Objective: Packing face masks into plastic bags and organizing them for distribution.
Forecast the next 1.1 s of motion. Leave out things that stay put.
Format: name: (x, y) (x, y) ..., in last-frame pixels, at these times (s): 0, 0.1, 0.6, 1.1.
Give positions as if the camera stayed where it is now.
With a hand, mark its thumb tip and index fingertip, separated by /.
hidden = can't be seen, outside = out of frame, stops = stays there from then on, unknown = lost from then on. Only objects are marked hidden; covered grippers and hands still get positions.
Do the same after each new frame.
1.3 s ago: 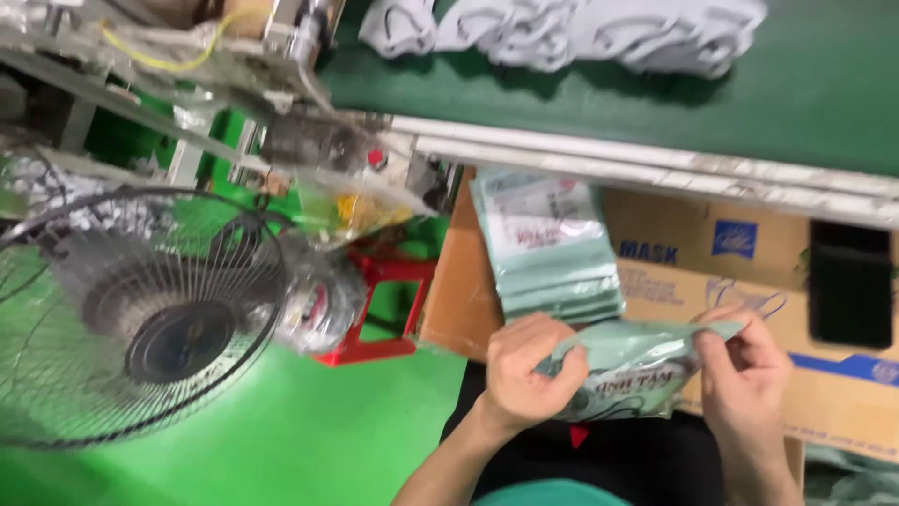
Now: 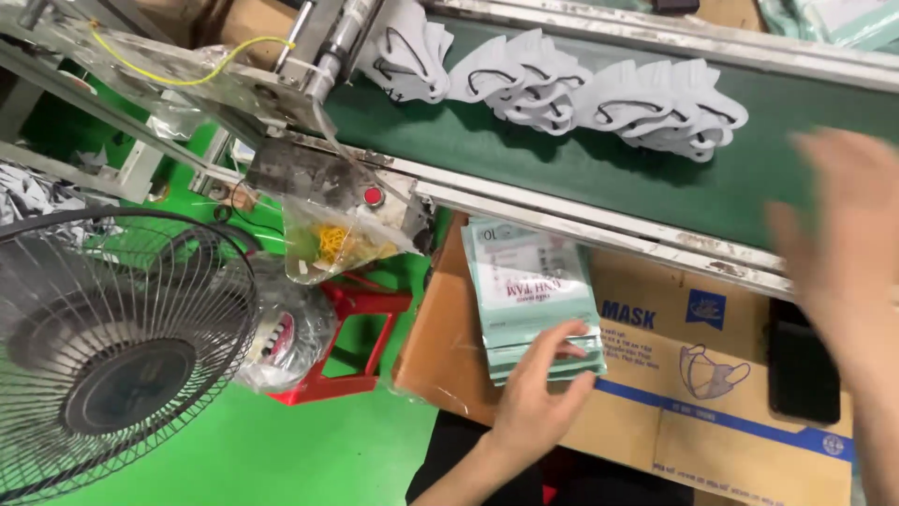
bunch of white face masks with black ear loops: (662, 107) (662, 107) (649, 287) (736, 422)
left hand: (588, 375)/(578, 322) (605, 383)/(597, 323) (653, 346)/(667, 292) (703, 470)/(708, 369)
right hand: (778, 213)/(797, 141) (669, 173)/(653, 106) (720, 336)/(697, 279) (708, 433)/(810, 379)

